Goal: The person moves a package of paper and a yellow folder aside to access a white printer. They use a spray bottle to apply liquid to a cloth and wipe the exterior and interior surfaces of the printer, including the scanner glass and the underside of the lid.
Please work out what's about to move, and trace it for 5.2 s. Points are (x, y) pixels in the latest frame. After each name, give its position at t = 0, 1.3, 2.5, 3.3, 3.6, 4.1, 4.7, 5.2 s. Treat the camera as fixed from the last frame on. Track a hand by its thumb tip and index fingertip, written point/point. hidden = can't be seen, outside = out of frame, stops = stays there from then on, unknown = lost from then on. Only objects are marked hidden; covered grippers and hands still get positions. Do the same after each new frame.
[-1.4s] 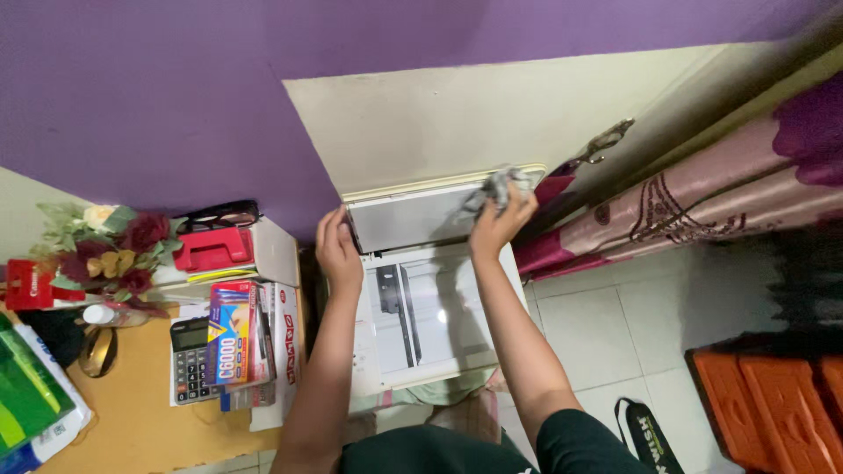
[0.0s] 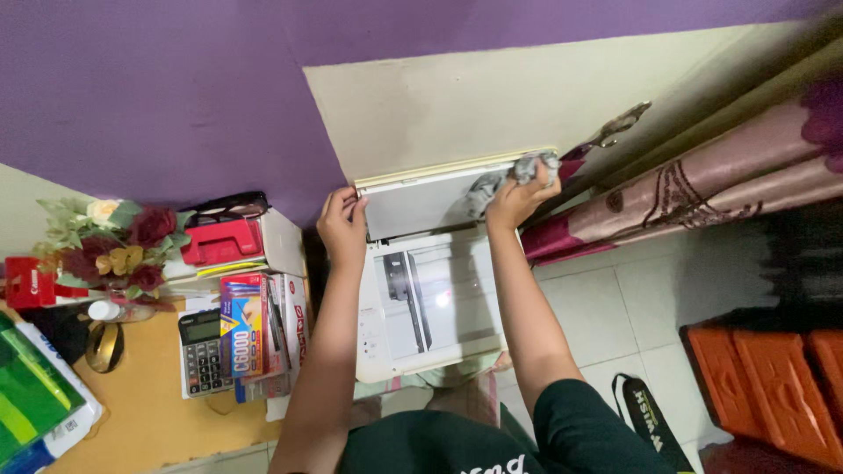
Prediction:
white printer: (432, 283) (437, 281) (438, 299) (425, 289) stops
grey cloth: (511, 182) (463, 202) (530, 312) (483, 291) (401, 317) (382, 278) (463, 277) (495, 285)
left hand: (364, 199)/(355, 191) (359, 212)/(354, 208) (367, 264)/(369, 244) (380, 333)/(377, 311) (376, 332)/(368, 301) (376, 335)/(339, 308) (394, 336)/(381, 306) (395, 338)/(383, 307)
right hand: (519, 173)/(542, 162) (484, 201)/(512, 201) (540, 317)/(569, 300) (484, 299)/(510, 275) (397, 339)/(390, 308) (379, 296)/(376, 268) (458, 281)/(474, 261) (495, 286)/(513, 269)

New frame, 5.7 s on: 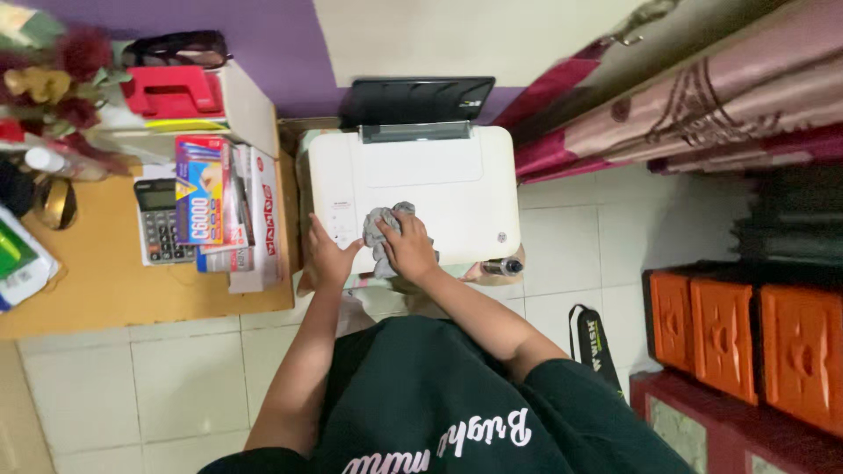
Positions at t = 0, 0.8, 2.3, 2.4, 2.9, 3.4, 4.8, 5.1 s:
white printer: (414, 195) (414, 195) (439, 190) (441, 184) (452, 172) (447, 172) (436, 174) (436, 174)
grey cloth: (386, 233) (420, 212) (542, 168) (543, 155) (565, 143) (527, 200) (410, 253) (410, 253)
small dark spray bottle: (501, 267) (501, 267) (501, 267) (501, 267) (501, 267) (501, 267) (477, 268) (413, 232)
left hand: (363, 243)/(308, 214) (370, 247)/(316, 216) (352, 181)/(323, 193) (348, 173)/(322, 184) (389, 168)/(375, 146) (504, 226)/(495, 182) (380, 291)/(372, 266) (347, 271)/(342, 251)
right hand: (385, 244)/(376, 219) (419, 238)/(409, 208) (542, 169)/(555, 149) (540, 162)/(554, 143) (559, 153)/(577, 127) (572, 203)/(560, 176) (472, 240)/(472, 190) (398, 218)/(409, 191)

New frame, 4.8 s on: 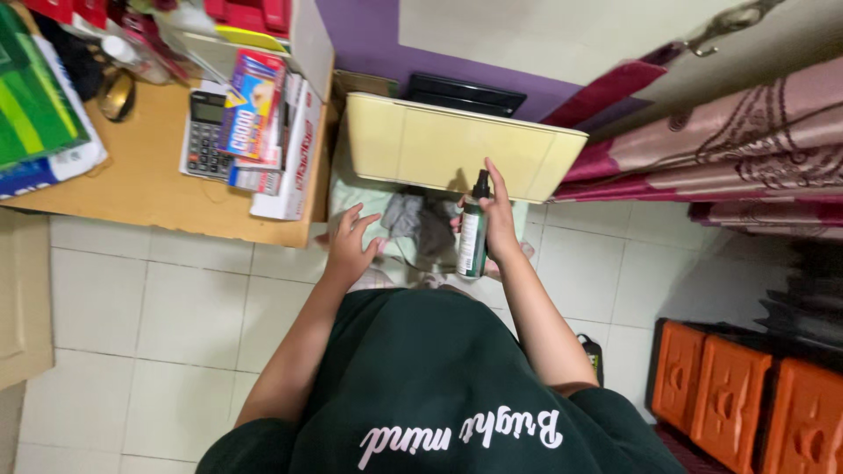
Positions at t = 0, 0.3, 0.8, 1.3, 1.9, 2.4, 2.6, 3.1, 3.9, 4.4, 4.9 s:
grey cloth: (419, 219) (419, 219) (419, 219) (419, 219) (419, 219) (419, 219) (419, 219) (419, 219) (442, 223) (425, 223) (382, 225)
small dark spray bottle: (473, 230) (425, 184) (458, 230) (481, 239) (555, 247) (443, 192) (393, 179) (441, 225) (500, 242) stops
left hand: (379, 241)/(378, 215) (353, 212)/(353, 191) (351, 210)/(357, 193) (377, 217)/(384, 198) (411, 208)/(417, 189) (363, 205)/(354, 178) (342, 197)/(331, 169) (368, 222)/(372, 194) (425, 240)/(427, 217) (422, 218)/(427, 212) (366, 219)/(358, 188)
right hand: (475, 202)/(488, 160) (412, 170)/(428, 145) (452, 202)/(478, 184) (485, 202)/(512, 188) (567, 217)/(596, 204) (434, 187)/(444, 165) (381, 177)/(385, 146) (422, 215)/(443, 202) (513, 250)/(553, 248) (412, 256)/(450, 202) (400, 232)/(407, 208)

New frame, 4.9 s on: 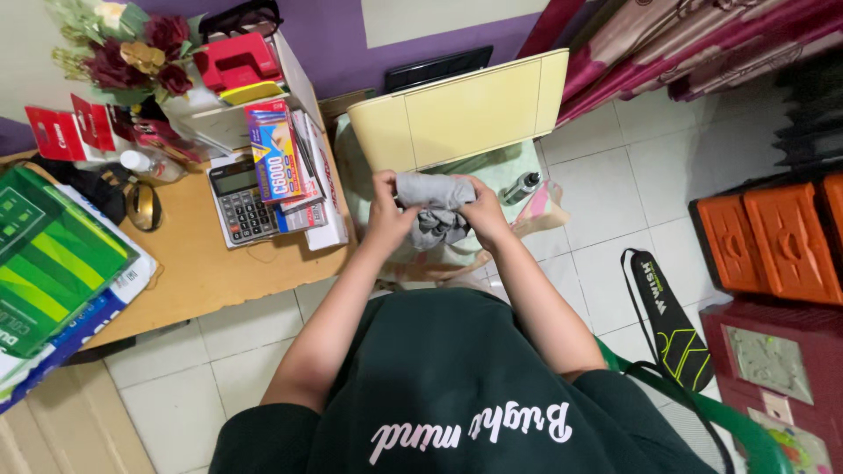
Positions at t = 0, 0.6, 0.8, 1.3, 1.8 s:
grey cloth: (435, 204) (452, 195) (467, 165) (470, 146) (430, 91)
left hand: (423, 203)/(405, 178) (426, 225)/(447, 217) (441, 199)/(424, 168) (453, 163)/(444, 159) (358, 123)/(352, 91)
right hand: (450, 205)/(446, 183) (458, 200)/(467, 174) (470, 169)/(474, 151) (481, 130)/(484, 121) (410, 113)/(415, 89)

